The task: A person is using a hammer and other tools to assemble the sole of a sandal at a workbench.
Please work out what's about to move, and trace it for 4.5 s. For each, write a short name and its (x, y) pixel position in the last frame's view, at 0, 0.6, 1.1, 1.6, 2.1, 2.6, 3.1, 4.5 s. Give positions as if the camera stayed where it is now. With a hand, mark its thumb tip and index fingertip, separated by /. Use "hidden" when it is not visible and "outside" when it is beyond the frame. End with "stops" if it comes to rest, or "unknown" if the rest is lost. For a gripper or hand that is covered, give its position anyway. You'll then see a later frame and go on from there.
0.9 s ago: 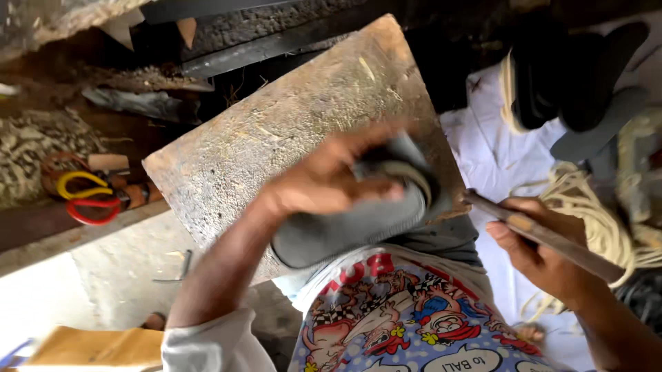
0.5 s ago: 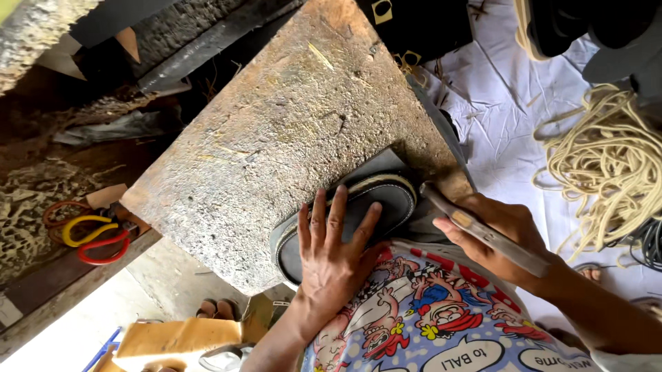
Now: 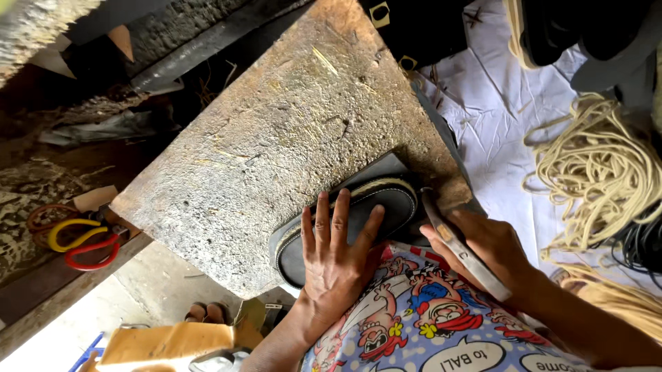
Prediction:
black sandal sole with cream trim: (346, 222) (336, 223) (318, 217) (316, 214) (311, 216) (289, 236) (301, 214) (405, 172)
metal bar hammer: (463, 250) (439, 231) (455, 241) (415, 231) (410, 228) (331, 183) (474, 223) (430, 209)
left hand: (388, 239)/(380, 207) (380, 240)/(377, 208) (359, 244)/(365, 220) (355, 244)/(367, 219) (328, 249)/(301, 222) (292, 252)/(290, 231) (318, 248)/(271, 221) (382, 218)/(304, 168)
right hand: (428, 236)/(450, 235) (406, 217)/(437, 221) (435, 228)/(438, 210) (385, 224)/(398, 215) (379, 218)/(402, 221) (316, 198)/(318, 186) (440, 274)/(437, 249) (414, 231)/(435, 210)

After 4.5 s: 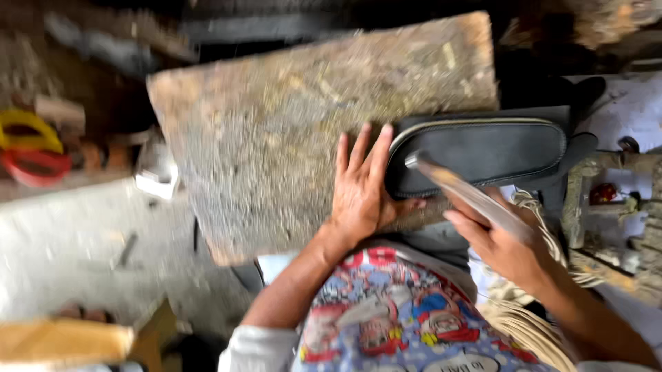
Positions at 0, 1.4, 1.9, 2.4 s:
black sandal sole with cream trim: (476, 153) (286, 159) (192, 296) (250, 267)
worn rectangular work board: (323, 139) (323, 139) (323, 139) (82, 212)
left hand: (424, 202)/(386, 128) (303, 216)/(244, 194) (222, 294)/(210, 316) (275, 281)/(268, 287)

